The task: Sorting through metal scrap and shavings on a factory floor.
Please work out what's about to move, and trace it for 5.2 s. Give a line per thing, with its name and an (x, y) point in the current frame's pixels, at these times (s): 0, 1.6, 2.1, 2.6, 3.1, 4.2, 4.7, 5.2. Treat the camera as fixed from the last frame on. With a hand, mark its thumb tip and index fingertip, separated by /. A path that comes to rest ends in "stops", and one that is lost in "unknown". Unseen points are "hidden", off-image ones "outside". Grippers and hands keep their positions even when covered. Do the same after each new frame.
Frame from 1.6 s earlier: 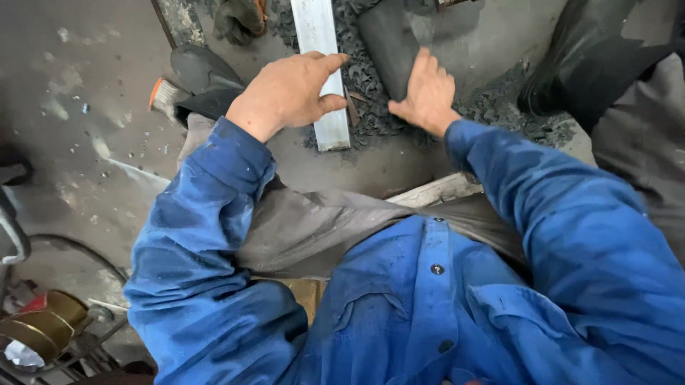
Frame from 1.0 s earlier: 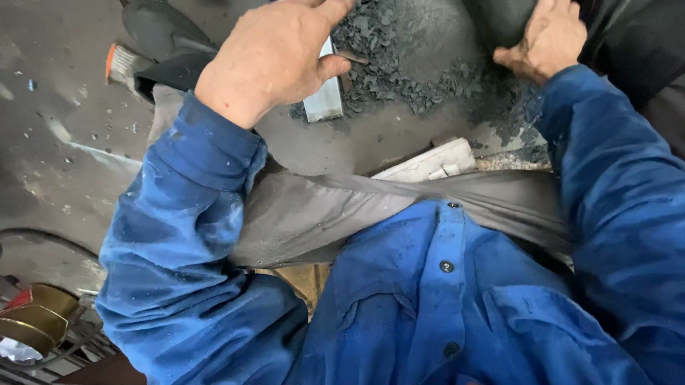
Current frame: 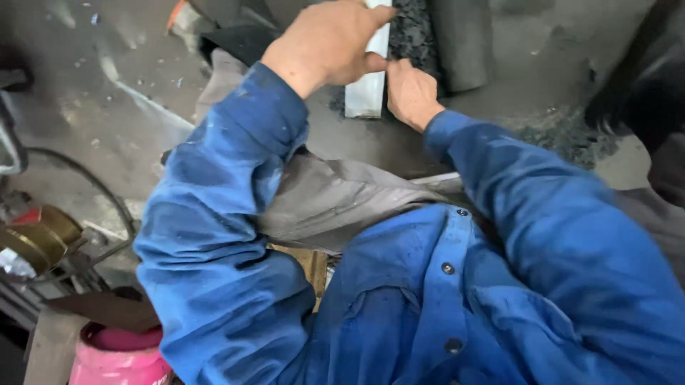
left hand: (382, 65)/(390, 12) (372, 62)/(367, 21) (356, 62)/(355, 12) (349, 73)/(356, 26) (352, 76)/(364, 30) (373, 59)/(392, 9) (347, 22)/outside outside
right hand: (392, 83)/(390, 74) (426, 139)/(415, 132) unknown

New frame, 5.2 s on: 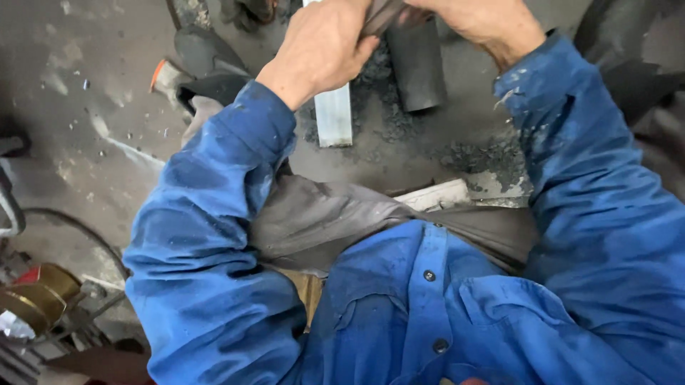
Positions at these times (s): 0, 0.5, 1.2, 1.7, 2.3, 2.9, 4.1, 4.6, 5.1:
rusty triangular metal wedge: (383, 15) (368, 30) hidden hidden hidden hidden (395, 137) stops
left hand: (376, 46)/(376, 2) (357, 66)/(341, 45) (338, 99)/(338, 56) (339, 99)/(339, 55) (338, 98)/(335, 57) (335, 93)/(331, 51) (337, 87)/(333, 53) (334, 115)/(337, 76) (342, 113)/(345, 73)

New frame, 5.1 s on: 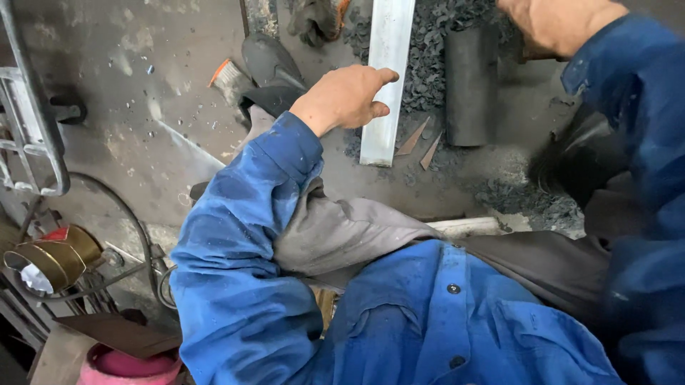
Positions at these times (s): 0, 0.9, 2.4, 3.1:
left hand: (383, 113)/(392, 76) (380, 104)/(390, 66) (383, 110)/(391, 70) (374, 115)/(378, 78)
right hand: outside (490, 75)/(481, 69) (442, 132)/(438, 119) (408, 91)/(416, 86)

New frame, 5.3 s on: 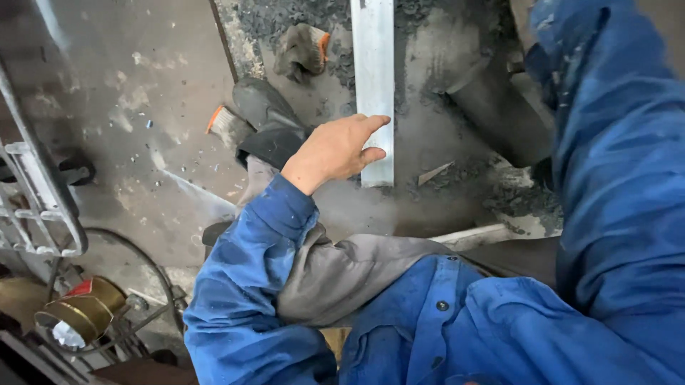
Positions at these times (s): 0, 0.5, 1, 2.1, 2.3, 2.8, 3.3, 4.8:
left hand: (380, 155)/(385, 120) (377, 157)/(382, 121) (371, 161)/(374, 123) (347, 157)/(342, 122) (350, 154)/(347, 119) (354, 150)/(350, 118) (365, 153)/(363, 119) (457, 83)/(451, 68)

